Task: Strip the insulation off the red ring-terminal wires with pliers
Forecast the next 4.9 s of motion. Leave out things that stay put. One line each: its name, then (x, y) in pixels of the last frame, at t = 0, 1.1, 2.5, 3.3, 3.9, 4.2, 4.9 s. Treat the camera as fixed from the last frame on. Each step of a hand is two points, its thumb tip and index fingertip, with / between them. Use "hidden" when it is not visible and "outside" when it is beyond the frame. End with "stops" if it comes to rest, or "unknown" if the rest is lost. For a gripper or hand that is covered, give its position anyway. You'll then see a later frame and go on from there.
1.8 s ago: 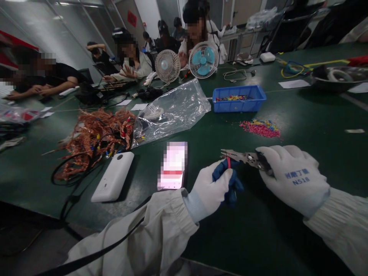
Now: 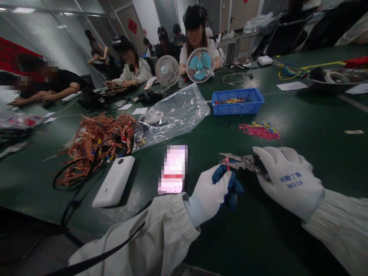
wire-stripping pliers: (250, 163) hidden (286, 138) (295, 125) (300, 130) (292, 139) (258, 162)
red ring-terminal wire: (228, 165) (227, 160) (217, 157) (192, 150) (218, 157) (223, 159) (227, 160)
left hand: (244, 168)/(234, 179) (230, 169)/(232, 163) (222, 164)/(226, 162) (201, 151)/(203, 148) (224, 161)/(224, 159) (229, 163)/(236, 164) (226, 170)/(238, 173)

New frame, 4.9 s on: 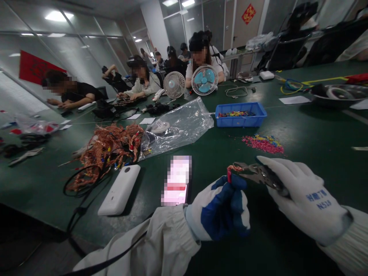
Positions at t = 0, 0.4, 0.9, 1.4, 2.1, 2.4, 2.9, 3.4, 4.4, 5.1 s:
wire-stripping pliers: (262, 176) (265, 176) (289, 203) (281, 179) (257, 176) (261, 178) (268, 177) (275, 177) (261, 176) (262, 176)
red ring-terminal wire: (229, 174) (236, 179) (257, 209) (230, 173) (234, 180) (236, 183) (250, 196) (234, 175) (227, 169) (228, 171)
left hand: (228, 184)/(240, 188) (236, 189)/(255, 195) (242, 217)/(254, 222) (232, 184)/(245, 192) (234, 191)/(247, 202) (239, 194)/(254, 213) (241, 207)/(251, 214) (238, 180)/(243, 189) (226, 178)/(229, 176) (228, 180)/(231, 179)
right hand: (269, 183)/(258, 159) (269, 183)/(259, 171) (304, 210)/(295, 208) (288, 188)/(269, 169) (260, 182)/(250, 166) (256, 183)/(253, 178) unknown

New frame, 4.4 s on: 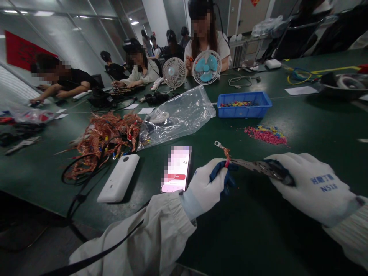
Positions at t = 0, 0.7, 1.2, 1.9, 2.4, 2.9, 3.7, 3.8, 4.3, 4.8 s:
wire-stripping pliers: (262, 167) (263, 166) (264, 166) (265, 168) (268, 171) (269, 176) (268, 169) (268, 170) (264, 171) (265, 171)
red ring-terminal wire: (228, 159) (229, 161) (229, 161) (229, 162) (232, 164) (234, 171) (233, 162) stops
left hand: (227, 168)/(230, 166) (229, 169)/(232, 169) (230, 170)/(233, 170) (234, 173)/(231, 165) (237, 172)/(237, 171) (246, 183)/(247, 188) (237, 176)/(234, 170) (236, 175)/(235, 172) (236, 176)/(230, 173) (235, 176)/(230, 173)
right hand: (271, 175)/(266, 165) (272, 175)/(267, 165) (272, 174)/(266, 163) (271, 174)/(271, 169) (271, 174)/(274, 177) (271, 177)/(268, 176) (274, 172)/(271, 171) (274, 173)/(271, 171) (272, 177)/(268, 168) (271, 178)/(267, 168)

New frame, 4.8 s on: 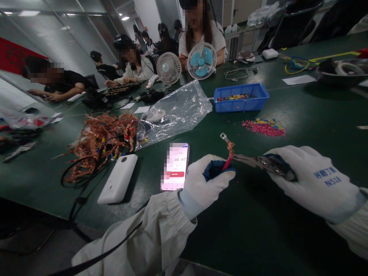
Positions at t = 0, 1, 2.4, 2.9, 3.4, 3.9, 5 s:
left hand: (234, 171)/(228, 168) (233, 170)/(230, 169) (233, 170)/(229, 167) (233, 170)/(228, 166) (232, 171)/(227, 165) (232, 172)/(229, 168) (242, 178)/(239, 173)
right hand: (270, 170)/(266, 161) (270, 168)/(269, 165) (270, 170)/(266, 161) (272, 169)/(267, 160) (272, 170)/(268, 161) (273, 170)/(271, 168) (269, 171)/(269, 169)

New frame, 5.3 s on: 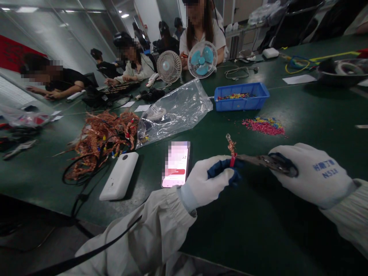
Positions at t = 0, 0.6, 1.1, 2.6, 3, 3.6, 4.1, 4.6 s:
red ring-terminal wire: (233, 156) (233, 157) (234, 160) (232, 154) (230, 152) (226, 154) (224, 153) (227, 155)
left hand: (237, 170)/(241, 163) (242, 166)/(243, 166) (244, 169)/(249, 168) (230, 164)/(230, 159) (227, 161)/(228, 152) (227, 161)/(230, 163) (224, 158)/(227, 155) (225, 159)/(228, 157)

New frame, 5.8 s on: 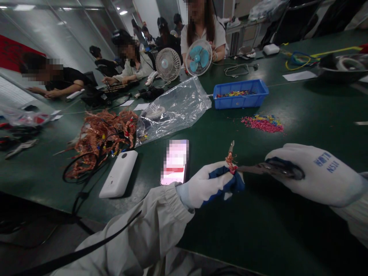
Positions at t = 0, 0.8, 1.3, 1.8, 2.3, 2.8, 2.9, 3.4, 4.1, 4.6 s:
wire-stripping pliers: (269, 169) (259, 158) (259, 159) (257, 160) (257, 160) (260, 161) (262, 163) (259, 160) stops
red ring-terminal wire: (232, 166) (225, 152) (225, 154) (223, 157) (224, 153) (225, 155) (228, 158) (226, 155) stops
left hand: (241, 174)/(235, 184) (224, 158)/(228, 157) (223, 158)/(226, 156) (223, 159)/(225, 157) (224, 159)/(226, 159) (235, 160)/(228, 173) (237, 164)/(229, 179) (226, 160)/(230, 162) stops
right hand: (271, 171)/(265, 168) (267, 163)/(263, 155) (265, 163)/(264, 157) (263, 164)/(262, 158) (264, 164)/(266, 161) (264, 165)/(266, 165) (264, 165)/(267, 166) (267, 163)/(262, 157) (267, 164)/(263, 157) (265, 164)/(266, 162)

